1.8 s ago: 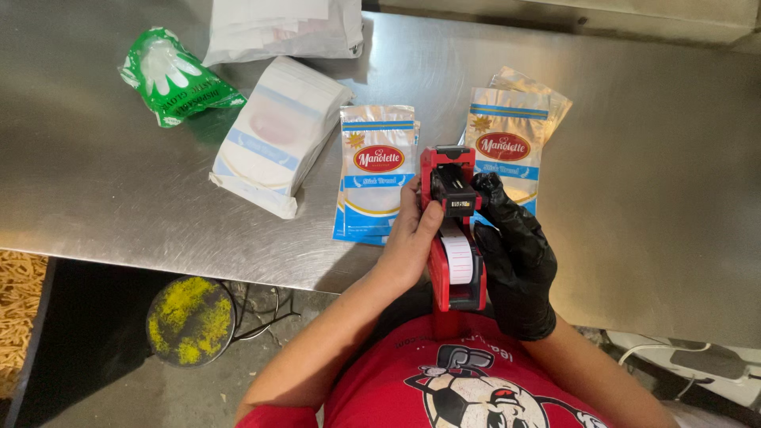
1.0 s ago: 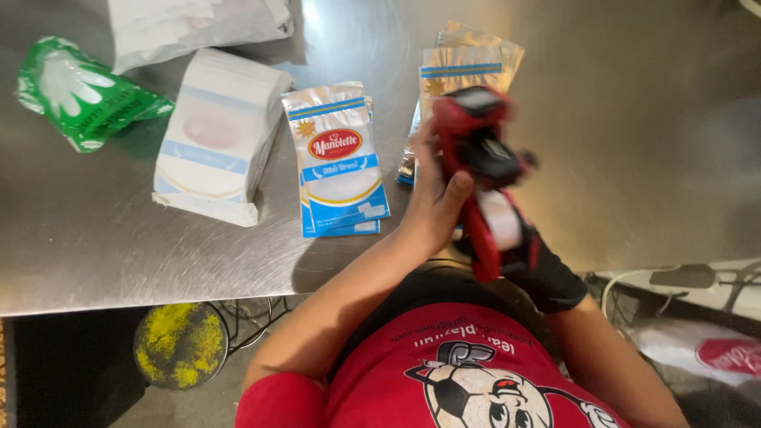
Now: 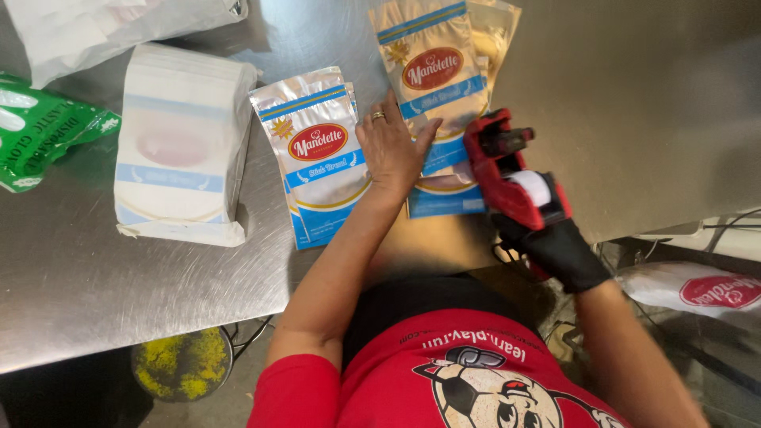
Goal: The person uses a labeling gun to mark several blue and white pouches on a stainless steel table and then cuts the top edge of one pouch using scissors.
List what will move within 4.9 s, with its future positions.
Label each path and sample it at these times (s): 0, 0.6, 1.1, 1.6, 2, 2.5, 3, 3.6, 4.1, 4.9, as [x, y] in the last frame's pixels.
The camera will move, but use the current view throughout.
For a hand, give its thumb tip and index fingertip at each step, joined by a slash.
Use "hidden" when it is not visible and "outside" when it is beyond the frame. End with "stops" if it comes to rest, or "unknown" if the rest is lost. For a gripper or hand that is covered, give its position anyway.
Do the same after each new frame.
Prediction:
red labeling gun: [514, 178] [543, 198] [501, 184] [515, 183] [527, 183] [495, 179] [549, 200] [534, 193] [546, 189] [565, 190]
blue and white foil pouch: [435, 86] [381, 74] [302, 98] [298, 129] [302, 128] [302, 128] [302, 128] [302, 128] hidden hidden
blue and white foil pouch: hidden [420, 182] [420, 182] [420, 182] [422, 100] [421, 87] [439, 98] [418, 108] [302, 133] [304, 134]
blue and white foil pouch: hidden hidden hidden hidden hidden hidden hidden hidden [448, 115] [426, 117]
left hand: [440, 122]/[388, 90] [354, 105]/[348, 105] [265, 136]/[259, 134] [301, 158]/[260, 121] [432, 161]/[414, 115] [425, 141]/[410, 96] [443, 151]/[399, 99] [401, 151]/[395, 132] [289, 175]/[281, 154] [386, 149]/[385, 136]
right hand: [497, 220]/[510, 185] [516, 250]/[519, 221] [481, 239]/[479, 219] [495, 234]/[490, 219] [497, 231]/[502, 214] [488, 231]/[503, 196] [529, 244]/[535, 219] [511, 237]/[515, 220] [522, 232]/[524, 217] [539, 234]/[538, 217]

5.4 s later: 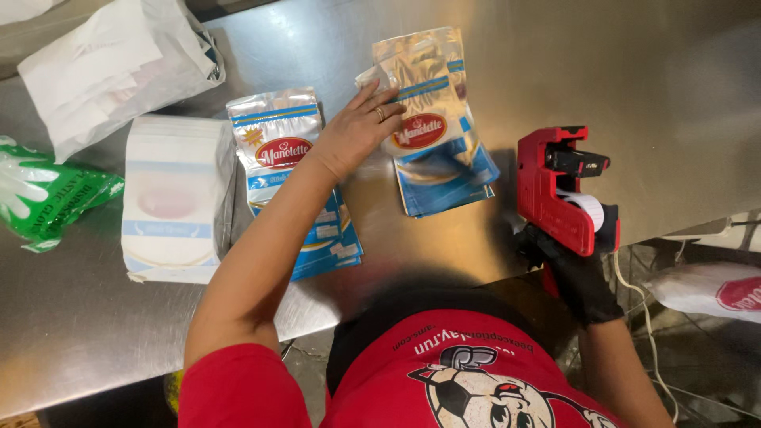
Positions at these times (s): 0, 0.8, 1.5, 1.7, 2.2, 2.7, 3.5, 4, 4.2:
red labeling gun: [561, 193] [513, 208] [523, 220] [526, 220] [494, 198] [548, 221] [536, 198] [530, 224] [552, 223]
blue and white foil pouch: [422, 137] [409, 124] [411, 121] [409, 123] [409, 119] [420, 121] stops
left hand: [394, 135]/[399, 123] [419, 169]/[432, 144] [440, 195]/[438, 172] [443, 183]/[435, 178] [424, 159]/[432, 150] [453, 183]/[444, 173] [442, 165]/[434, 167] [435, 169]/[446, 164] [454, 185]/[450, 163]
right hand: [538, 233]/[540, 220] [494, 248]/[500, 220] [515, 271]/[519, 238] [508, 258]/[516, 234] [486, 247]/[496, 216] [534, 259]/[538, 231] [508, 240]/[514, 228] [523, 273]/[531, 235] [534, 272]/[545, 240]

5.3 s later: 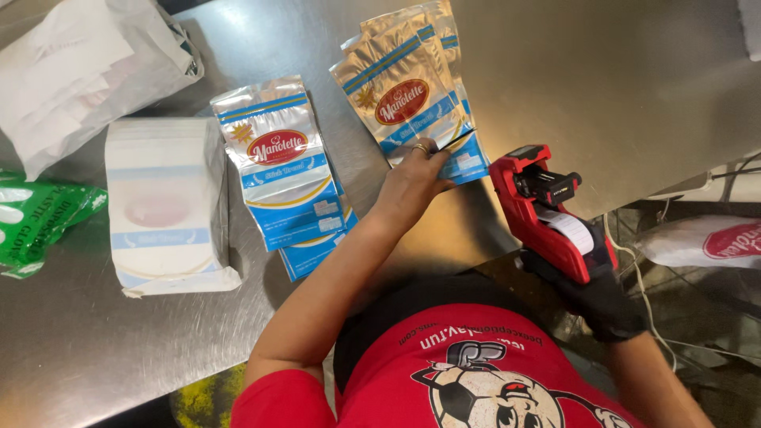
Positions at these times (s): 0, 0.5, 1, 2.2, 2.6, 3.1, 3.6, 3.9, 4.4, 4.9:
red labeling gun: [547, 212] [532, 194] [553, 212] [512, 208] [556, 209] [523, 184] [557, 208] [553, 202] [524, 194] [559, 212]
blue and white foil pouch: [404, 109] [406, 108] [409, 108] [419, 112] stops
left hand: [453, 187]/[448, 153] [441, 154]/[434, 151] [432, 161]/[474, 138] [441, 143]/[437, 132] [450, 174]/[452, 166] [446, 144]/[436, 144] [454, 168]/[458, 161] [450, 176]/[449, 175] [444, 148]/[441, 138] [456, 180]/[452, 175]
right hand: [528, 263]/[532, 233] [506, 243]/[526, 200] [535, 261]/[538, 236] [507, 258]/[513, 217] [534, 255]/[540, 226] [505, 232]/[513, 199] [540, 255]/[557, 219] [531, 248]/[541, 218] [507, 242]/[513, 211] [538, 257]/[548, 228]

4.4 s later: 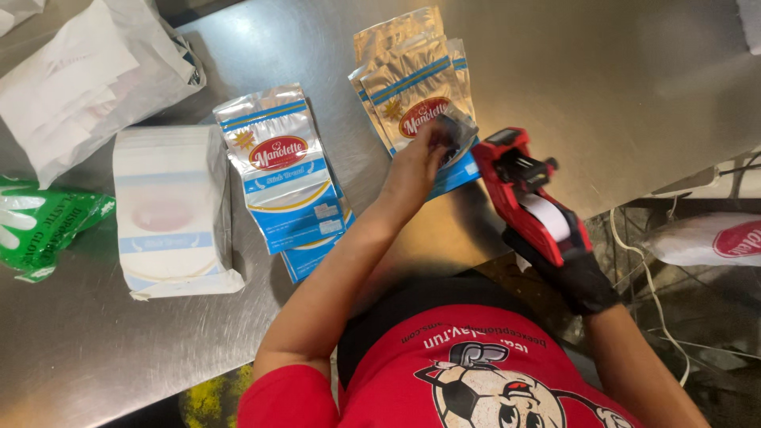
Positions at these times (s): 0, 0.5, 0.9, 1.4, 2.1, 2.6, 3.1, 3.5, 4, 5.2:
red labeling gun: [526, 194] [561, 211] [538, 196] [551, 207] [514, 194] [558, 209] [533, 203] [546, 202] [529, 191] [546, 204]
left hand: [445, 149]/[442, 139] [458, 180]/[454, 176] [453, 161]/[444, 161] [458, 191]/[463, 162] [442, 155]/[448, 131] [453, 171]/[454, 165] [450, 176]/[456, 160] [448, 167]/[442, 162] [450, 158]/[446, 153] [451, 169]/[454, 156]
right hand: [509, 241]/[515, 210] [541, 256]/[551, 227] [515, 243]/[526, 207] [533, 252]/[542, 220] [509, 242]/[522, 201] [538, 253]/[556, 216] [532, 254]/[539, 211] [525, 246]/[537, 216] [508, 235]/[517, 211] [543, 254]/[550, 218]

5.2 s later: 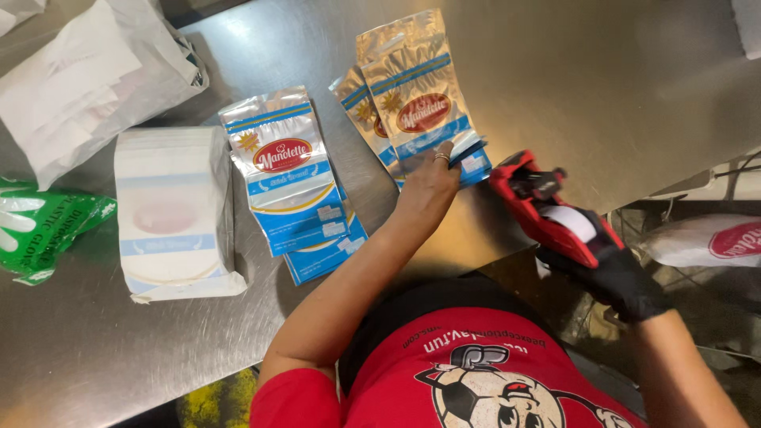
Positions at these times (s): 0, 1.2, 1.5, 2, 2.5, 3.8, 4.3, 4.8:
red labeling gun: [547, 209] [551, 209] [536, 198] [550, 202] [537, 203] [547, 200] [520, 183] [559, 191]
left hand: [453, 175]/[455, 162] [448, 176]/[448, 171] [452, 166]/[439, 164] [438, 176]/[467, 142] [452, 164]/[445, 162] [452, 171]/[452, 167] [439, 154]/[440, 128] [446, 170]/[450, 154]
right hand: [544, 259]/[551, 222] [531, 253]/[547, 216] [518, 246]/[534, 207] [541, 254]/[548, 214] [518, 240]/[527, 208] [523, 240]/[532, 215] [506, 229]/[522, 193] [540, 236]/[555, 197]

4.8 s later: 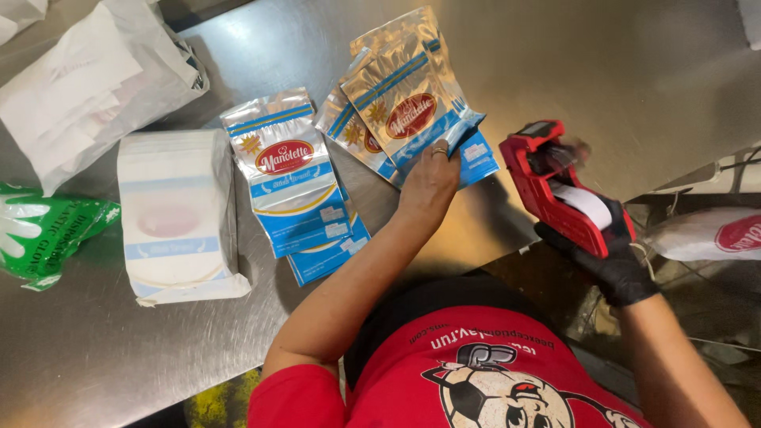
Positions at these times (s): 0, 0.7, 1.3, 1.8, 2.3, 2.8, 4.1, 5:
red labeling gun: [561, 188] [541, 187] [544, 180] [538, 182] [540, 188] [525, 178] [543, 183] [546, 191]
blue and white foil pouch: [411, 119] [412, 119] [411, 121] [408, 124] [406, 122] [392, 123] [302, 205] [302, 205]
left hand: [446, 168]/[451, 152] [449, 159]/[457, 142] [459, 163]/[443, 159] [444, 165]/[467, 132] [444, 165]/[448, 157] [426, 157]/[437, 121] [443, 177]/[445, 144] [456, 184]/[448, 170]
right hand: [542, 234]/[557, 195] [542, 236]/[547, 197] [528, 230]/[547, 190] [540, 231]/[546, 196] [524, 231]/[535, 202] [533, 226]/[532, 189] [526, 230]/[534, 206] [545, 240]/[551, 200]

